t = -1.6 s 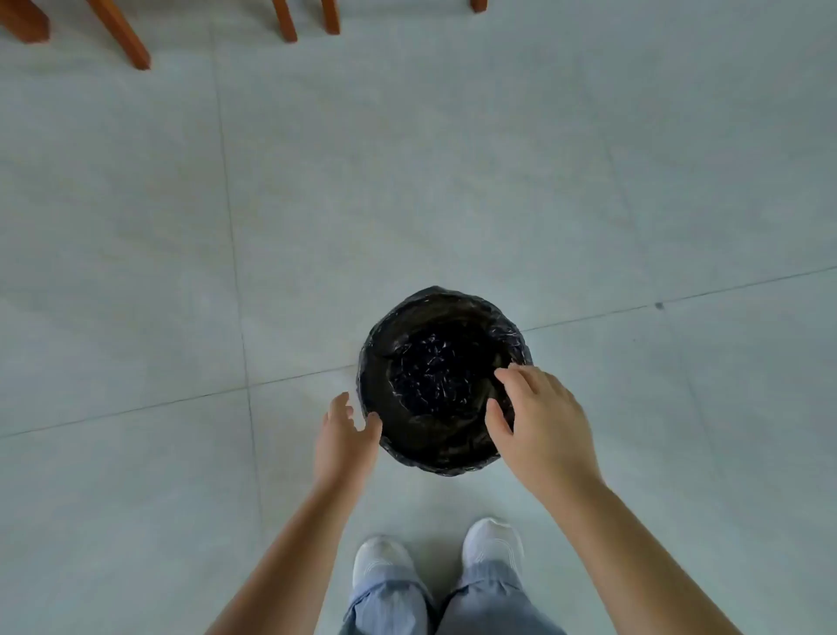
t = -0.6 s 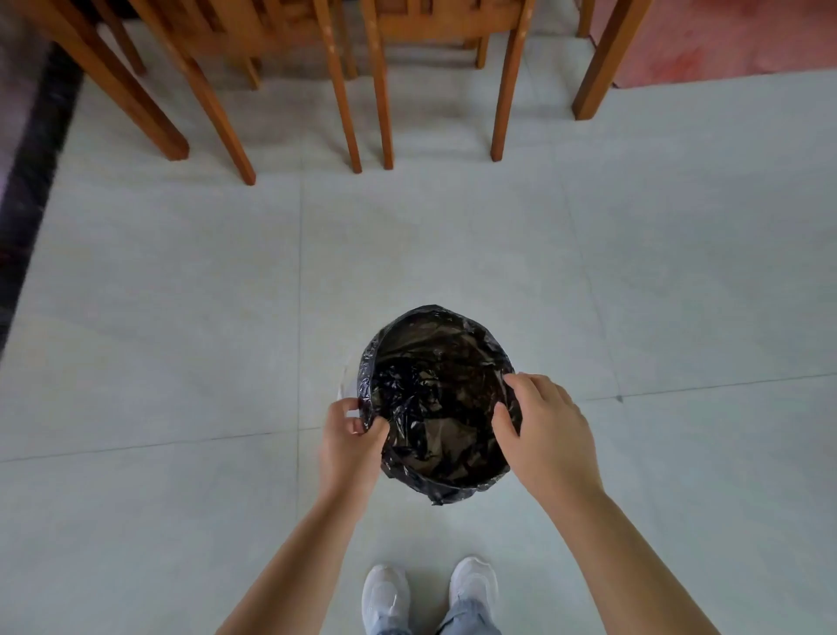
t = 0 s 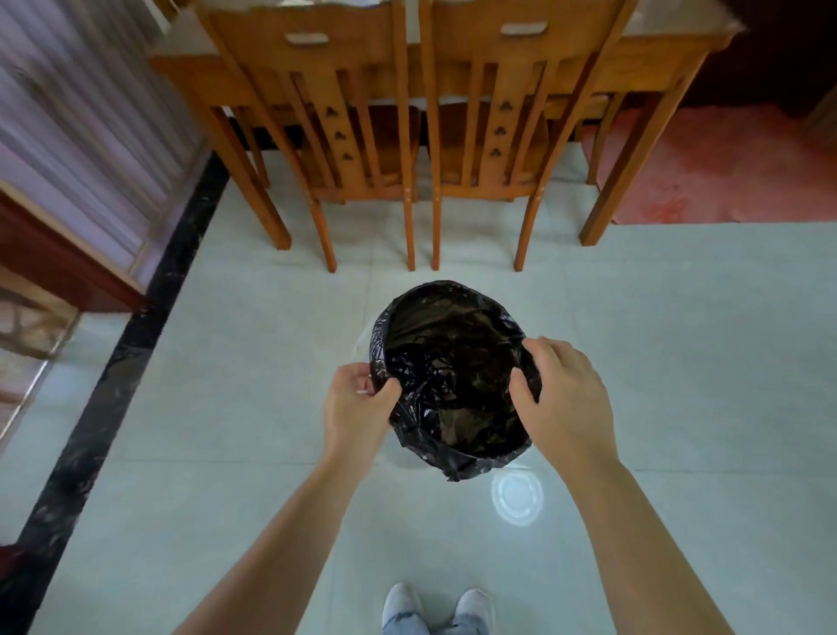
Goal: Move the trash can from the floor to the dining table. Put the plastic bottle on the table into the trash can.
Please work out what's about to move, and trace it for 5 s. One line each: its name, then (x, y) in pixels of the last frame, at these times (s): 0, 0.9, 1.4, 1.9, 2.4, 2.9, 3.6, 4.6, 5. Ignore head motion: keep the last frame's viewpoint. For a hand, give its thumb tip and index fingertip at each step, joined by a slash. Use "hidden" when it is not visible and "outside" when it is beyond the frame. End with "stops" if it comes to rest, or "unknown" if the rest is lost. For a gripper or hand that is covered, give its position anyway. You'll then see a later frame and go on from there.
trash can with black liner: (451, 380) (415, 344) (640, 208) outside outside outside outside outside outside
left hand: (394, 378)/(379, 366) (316, 298)/(292, 285) (576, 159)/(554, 155) (829, 16)/(819, 9) outside outside outside outside outside
right hand: (519, 369)/(527, 342) (579, 342)/(592, 289) (797, 252)/(810, 223) outside outside outside outside outside outside

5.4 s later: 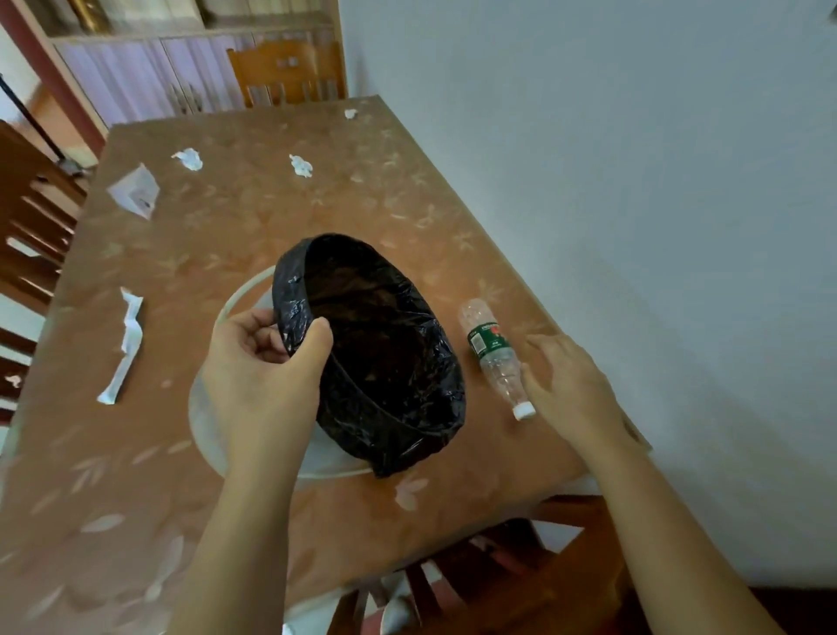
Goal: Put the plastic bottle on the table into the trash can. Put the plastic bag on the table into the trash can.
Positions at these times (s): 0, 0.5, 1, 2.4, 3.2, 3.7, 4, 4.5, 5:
trash can with black liner: (360, 356) (434, 354) (436, 343) (440, 354) (404, 367) (287, 471) outside outside outside
clear plastic bottle with green label: (493, 354) (492, 352) (485, 351) (419, 338) (413, 375) (321, 440) (144, 558) (40, 601) (101, 434)
left hand: (317, 315)/(294, 314) (403, 314)/(380, 319) (402, 307)/(380, 308) (385, 307)/(367, 315) (323, 335)/(292, 344) (152, 485)/(95, 512) outside outside outside
right hand: (526, 364)/(528, 335) (508, 383)/(524, 357) (500, 388)/(515, 358) (491, 318)/(501, 291) (486, 311)/(475, 289) (439, 376)/(430, 351) (347, 446)/(342, 416) (276, 499)/(285, 458) (305, 422)/(323, 389)

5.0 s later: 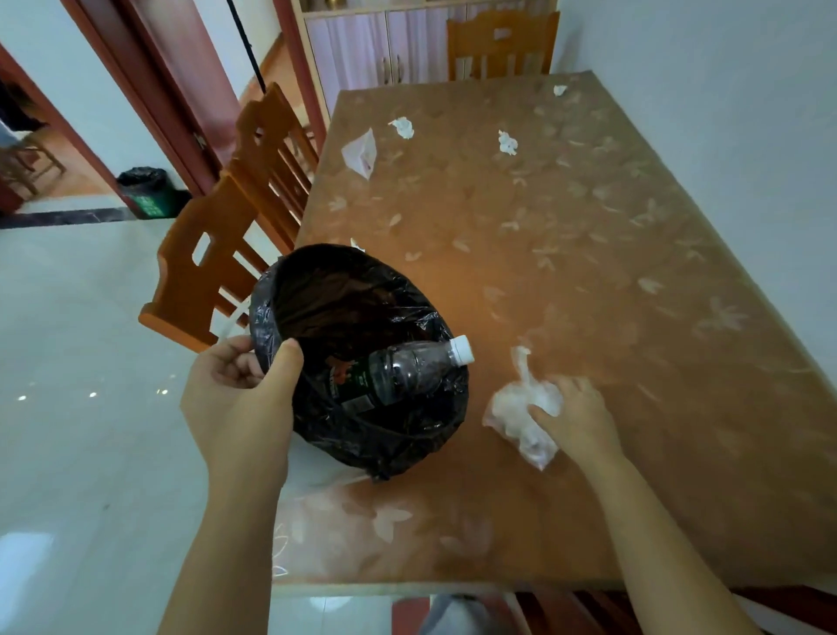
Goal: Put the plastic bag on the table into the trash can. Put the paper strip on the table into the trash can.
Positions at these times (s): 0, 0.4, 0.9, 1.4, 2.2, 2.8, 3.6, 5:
trash can with black liner: (356, 363) (363, 350) (345, 352) (317, 369) (120, 467) outside outside (45, 68)
clear plastic bottle with green label: (396, 373) (399, 362) (383, 368) (314, 398) (182, 456) outside outside (48, 84)
crumpled translucent plastic bag: (523, 411) (523, 422) (534, 349) (352, 323) (94, 444) outside outside (95, 70)
left hand: (285, 335)/(260, 334) (298, 314)/(277, 309) (271, 305)/(254, 301) (240, 319)/(221, 312) outside outside outside (27, 30)/(19, 29)
right hand: (531, 408)/(548, 379) (538, 428)/(546, 398) (555, 359)/(564, 340) (368, 321)/(378, 284) (347, 394)/(346, 364) (50, 569)/(65, 521) outside (157, 167)/(174, 152)

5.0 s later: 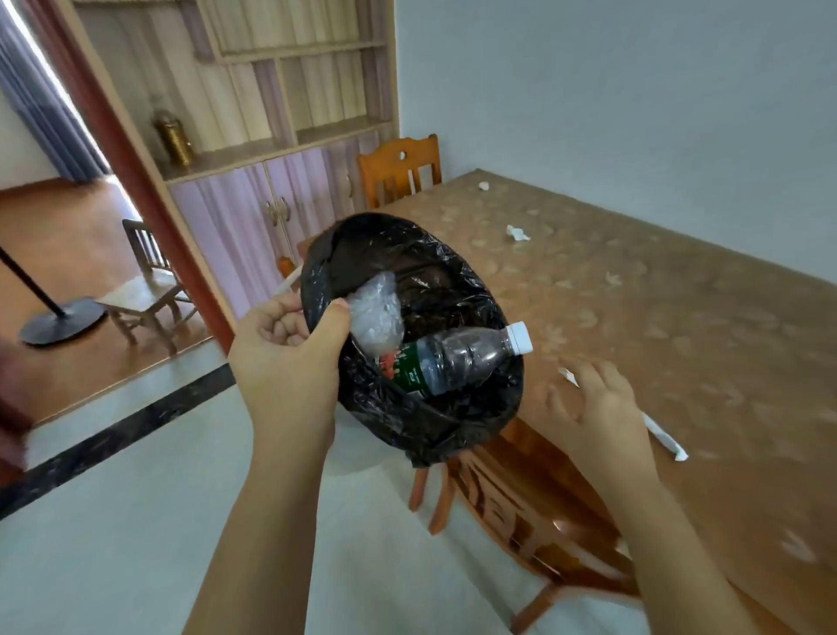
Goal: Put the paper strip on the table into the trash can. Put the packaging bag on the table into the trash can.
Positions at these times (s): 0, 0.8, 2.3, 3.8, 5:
trash can with black liner: (409, 340) (514, 252) (542, 253) (406, 203) (373, 182)
clear plastic bottle with green label: (447, 360) (526, 269) (553, 268) (431, 210) (385, 188)
crumpled translucent plastic bag: (374, 314) (506, 233) (539, 234) (395, 190) (367, 171)
long white paper strip: (650, 424) (650, 424) (595, 280) (432, 224) (384, 198)
left hand: (332, 295)/(310, 301) (497, 216)/(488, 212) (530, 220)/(523, 219) (373, 171)/(366, 175) (356, 159)/(352, 160)
right hand: (557, 394)/(562, 361) (617, 386)/(638, 379) (632, 309)/(630, 310) (497, 265)/(507, 257) (458, 277)/(468, 272)

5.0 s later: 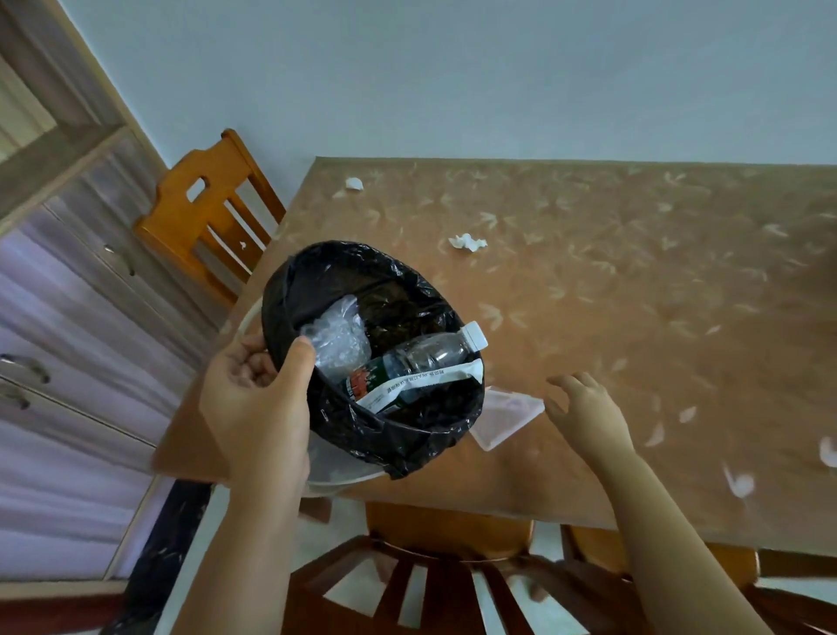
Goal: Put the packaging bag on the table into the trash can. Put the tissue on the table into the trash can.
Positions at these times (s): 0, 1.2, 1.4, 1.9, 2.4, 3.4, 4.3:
trash can with black liner: (371, 360) (344, 361) (348, 368) (350, 376) (327, 368) (23, 434) (101, 307)
clear plastic bottle with green label: (412, 361) (389, 367) (391, 373) (390, 369) (389, 364) (83, 418) (142, 306)
crumpled translucent plastic bag: (336, 340) (318, 333) (321, 337) (309, 346) (291, 328) outside (79, 284)
long white paper strip: (418, 381) (391, 388) (394, 396) (416, 406) (392, 390) (114, 443) (160, 326)
translucent packaging bag with purple label: (502, 415) (523, 351) (521, 309) (371, 357) (332, 372) (58, 462) (117, 335)
left hand: (296, 333)/(272, 330) (275, 321)/(260, 315) (281, 322)/(267, 317) (283, 328)/(260, 321) (255, 326)/(235, 320) outside (32, 275)/(34, 275)
right hand: (554, 399)/(551, 378) (587, 386)/(586, 389) (591, 355)/(590, 360) (457, 341)/(447, 350) (422, 343)/(404, 329) (288, 432)/(309, 405) (276, 364)/(296, 347)

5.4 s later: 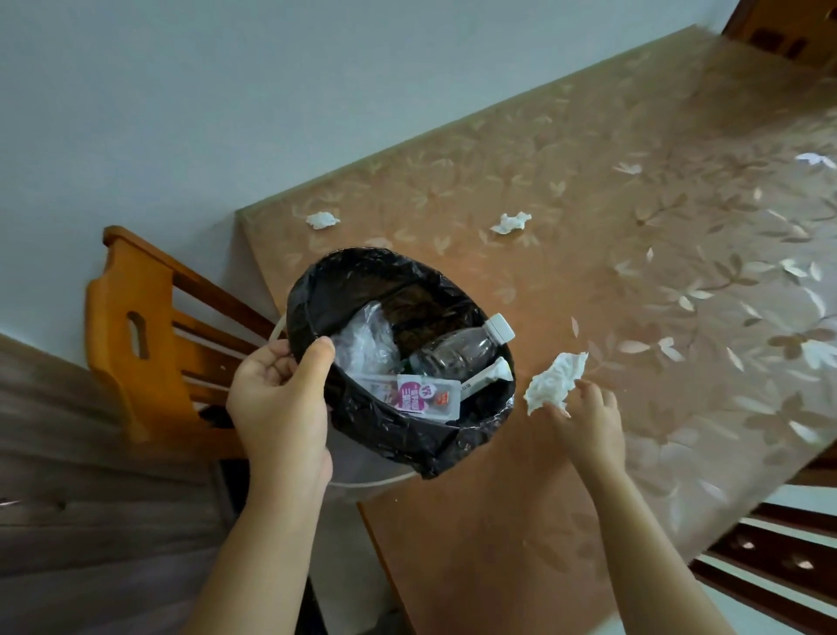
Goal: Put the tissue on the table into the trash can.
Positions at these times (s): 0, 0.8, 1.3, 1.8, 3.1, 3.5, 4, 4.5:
trash can with black liner: (396, 364) (405, 371) (438, 396) (426, 400) (208, 369) (246, 294) (328, 174) (378, 135)
clear plastic bottle with green label: (449, 356) (459, 368) (497, 402) hidden (256, 376) (289, 294) (363, 175) (404, 139)
crumpled translucent plastic bag: (365, 342) (373, 347) (403, 358) (389, 351) (175, 327) (221, 258) (308, 146) (363, 108)
long white paper strip: (484, 377) (492, 393) (533, 439) hidden (272, 413) (305, 326) (376, 195) (412, 156)
translucent packaging bag with purple label: (412, 395) (418, 406) (445, 437) (450, 449) (209, 407) (250, 324) (333, 197) (378, 155)
crumpled white tissue: (555, 381) (548, 425) (604, 351) (424, 385) (217, 343) (253, 274) (329, 164) (377, 128)
left hand: (318, 333)/(298, 333) (334, 339)/(315, 339) (359, 345)/(337, 342) (344, 343)/(319, 339) (137, 318)/(136, 312) (186, 245)/(186, 243) (289, 134)/(282, 140) (353, 100)/(340, 104)
right hand: (548, 404)/(573, 385) (564, 439)/(562, 442) (615, 380)/(615, 366) (486, 369)/(481, 327) (384, 454)/(417, 429) (407, 384)/(435, 366) (466, 266)/(485, 251) (495, 225)/(517, 220)

